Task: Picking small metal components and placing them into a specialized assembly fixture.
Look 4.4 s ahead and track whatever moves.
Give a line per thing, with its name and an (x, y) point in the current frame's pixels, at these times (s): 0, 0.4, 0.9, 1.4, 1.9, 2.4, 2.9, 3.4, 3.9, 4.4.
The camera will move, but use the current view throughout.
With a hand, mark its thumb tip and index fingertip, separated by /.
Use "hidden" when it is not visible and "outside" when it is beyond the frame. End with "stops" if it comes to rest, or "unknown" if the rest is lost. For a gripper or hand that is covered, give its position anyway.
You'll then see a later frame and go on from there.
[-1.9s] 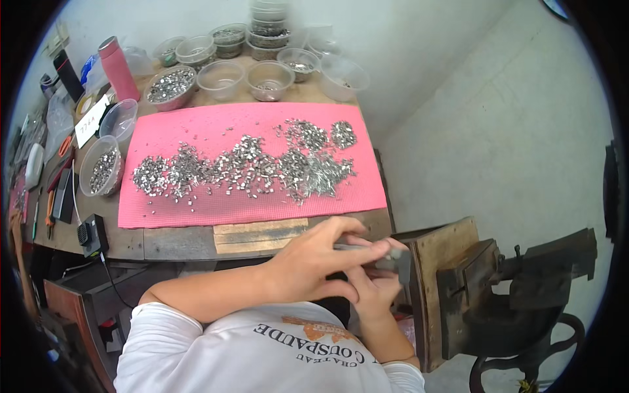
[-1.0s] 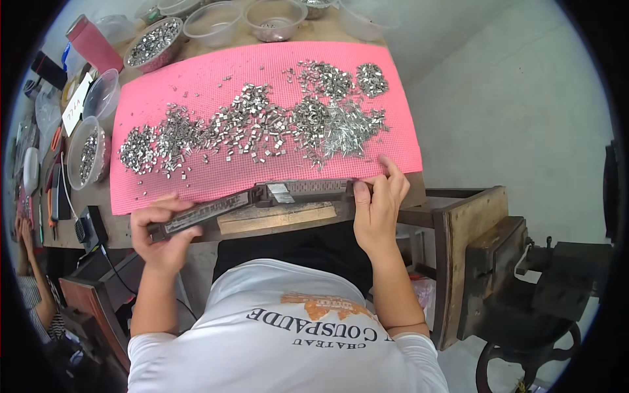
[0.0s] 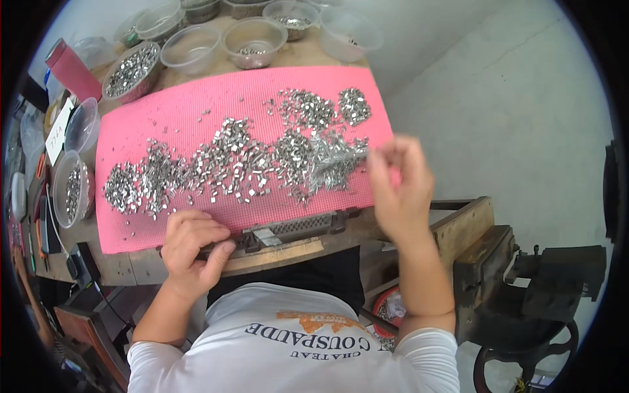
assembled metal link strip: (341, 159) (346, 94) (349, 36) (349, 36) (349, 36) (349, 36) (349, 36) (349, 36) hidden hidden
left hand: (229, 243)/(220, 233) (232, 243)/(227, 237) (228, 201)/(229, 190) (258, 130)/(266, 116) (260, 127)/(263, 121) (259, 120)/(262, 116) (261, 129)/(259, 122) (256, 130)/(264, 120) (263, 131)/(260, 126) (301, 232)/(305, 224)
right hand: (369, 156)/(378, 149) (370, 12)/(382, 2) (356, 116)/(357, 109) (361, 124)/(361, 118) (371, 135)/(369, 132) (359, 131)/(359, 126) (359, 131)/(359, 126) (361, 130)/(360, 125) (363, 126)/(363, 124) (334, 228)/(336, 220)

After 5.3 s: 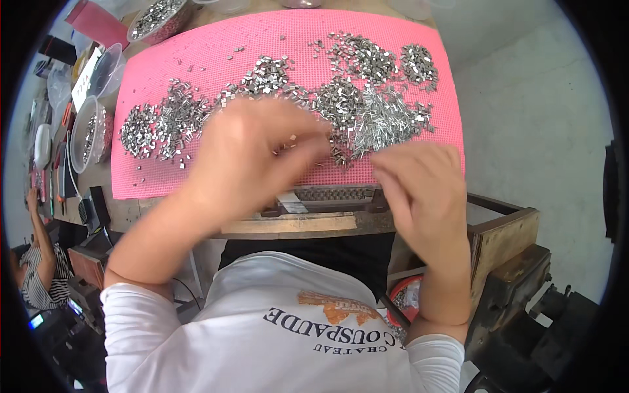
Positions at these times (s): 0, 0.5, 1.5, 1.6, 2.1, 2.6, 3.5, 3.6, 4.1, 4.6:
small silver metal link: hidden hidden (454, 150) (450, 156) (353, 206) hidden hidden hidden hidden hidden
left hand: (316, 153)/(320, 131) (312, 46)/(305, 39) (302, 46)/(307, 39) (299, 44)/(303, 36) (307, 149)/(301, 139) (330, 206)/(337, 198) (226, 183)/(232, 158) (174, 174)/(168, 153) (169, 166)/(154, 142) (161, 170)/(153, 153)
right hand: (381, 175)/(382, 162) (322, 57)/(320, 52) (451, 150)/(449, 143) (448, 156)/(447, 147) (360, 209)/(365, 203) (361, 207)/(364, 201) (376, 203)/(372, 191) (352, 200)/(344, 187) (193, 147)/(169, 136) (253, 192)/(221, 178)

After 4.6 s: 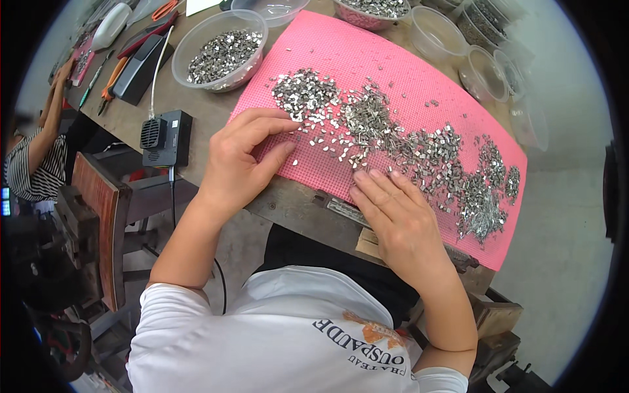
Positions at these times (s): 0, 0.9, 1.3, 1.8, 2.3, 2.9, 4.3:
left hand: (287, 145)/(293, 124) (292, 170)/(292, 160) (299, 166)/(300, 157) (299, 165)/(301, 156) (299, 156)/(297, 148) (324, 180)/(327, 173) (397, 241)/(416, 232)
right hand: (377, 215)/(355, 190) (363, 176)/(363, 165) (346, 153)/(347, 145) (348, 149)/(347, 142) (338, 142)/(341, 141) (434, 248)/(440, 242) (420, 252)/(430, 245)

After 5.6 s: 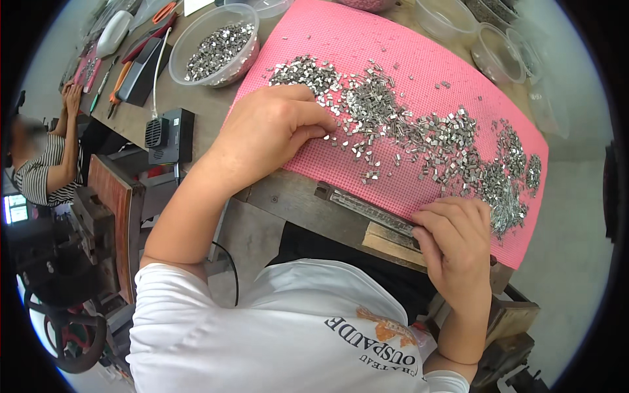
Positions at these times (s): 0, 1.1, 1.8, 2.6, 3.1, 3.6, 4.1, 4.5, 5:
small silver metal link: hidden hidden hidden (375, 109) (374, 108) (373, 139) hidden hidden hidden
small silver metal link: hidden hidden hidden (338, 144) (339, 145) (334, 145) (325, 144) (328, 146) (331, 146)
left hand: (315, 131)/(327, 122) (314, 143)/(312, 135) (311, 138)/(308, 127) (326, 148)/(329, 136) (328, 149)/(330, 139) (321, 148)/(320, 139) (313, 148)/(312, 138) (316, 150)/(315, 140) (317, 150)/(317, 141)
right hand: (416, 231)/(421, 219) (362, 136)/(361, 129) (358, 124)/(357, 119) (377, 109)/(364, 105) (378, 110)/(367, 107) (384, 142)/(386, 134) (389, 184)/(388, 178) (381, 194)/(376, 185) (371, 200)/(371, 195)

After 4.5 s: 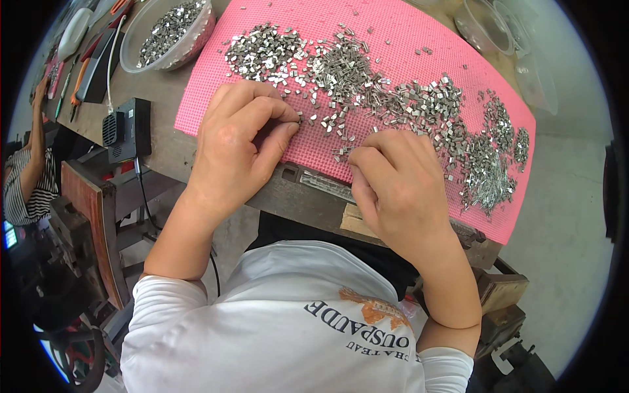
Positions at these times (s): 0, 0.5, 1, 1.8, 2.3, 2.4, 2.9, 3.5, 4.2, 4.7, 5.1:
small silver metal link: hidden hidden hidden (451, 198) (443, 229) (439, 227) hidden hidden hidden hidden hidden
small silver metal link: (300, 122) (303, 122) (306, 117) (377, 179) (426, 223) (427, 225) hidden hidden hidden hidden hidden
left hand: (287, 128)/(284, 117) (288, 127)/(287, 118) (291, 124)/(288, 113) (365, 181)/(367, 171) (407, 223)/(419, 217) (410, 224)/(423, 219) (413, 219)/(425, 218) (407, 222)/(424, 217) (406, 222)/(429, 216) (407, 227)/(435, 214) (408, 230)/(440, 213)
right hand: (361, 171)/(356, 163) (351, 179)/(351, 173) (350, 163)/(351, 158) (450, 203)/(441, 198) (440, 231)/(451, 225) (436, 229)/(448, 223) (434, 228)/(442, 218) (434, 230)/(449, 227) (429, 230)/(441, 223) stops

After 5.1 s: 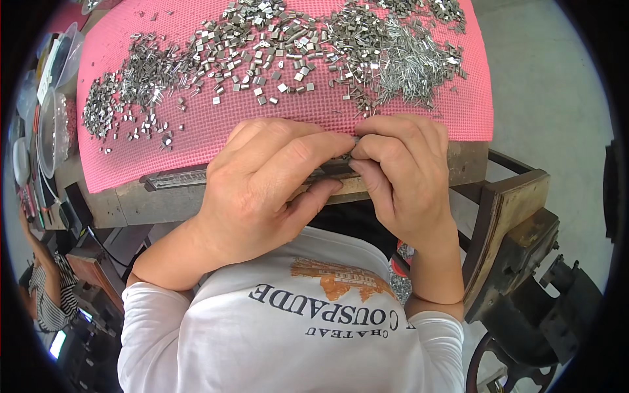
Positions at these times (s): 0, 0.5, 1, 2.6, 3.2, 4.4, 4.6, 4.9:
long hinged metal assembly fixture: (319, 169) (317, 159) (293, 165) (287, 147) (291, 141) (280, 160) stops
left hand: (320, 178)/(336, 139) (320, 167)/(337, 133) (254, 190)/(264, 173) (253, 164)/(266, 148) (261, 155)/(277, 141) (252, 175)/(267, 164) (240, 157)/(245, 142) (225, 108)/(232, 94)
right hand: (354, 164)/(358, 149) (394, 164)/(407, 148) (384, 170)/(400, 148) (385, 155)/(402, 128) (388, 148)/(403, 120) (313, 143)/(292, 109) (343, 145)/(324, 119) (357, 160)/(352, 136)

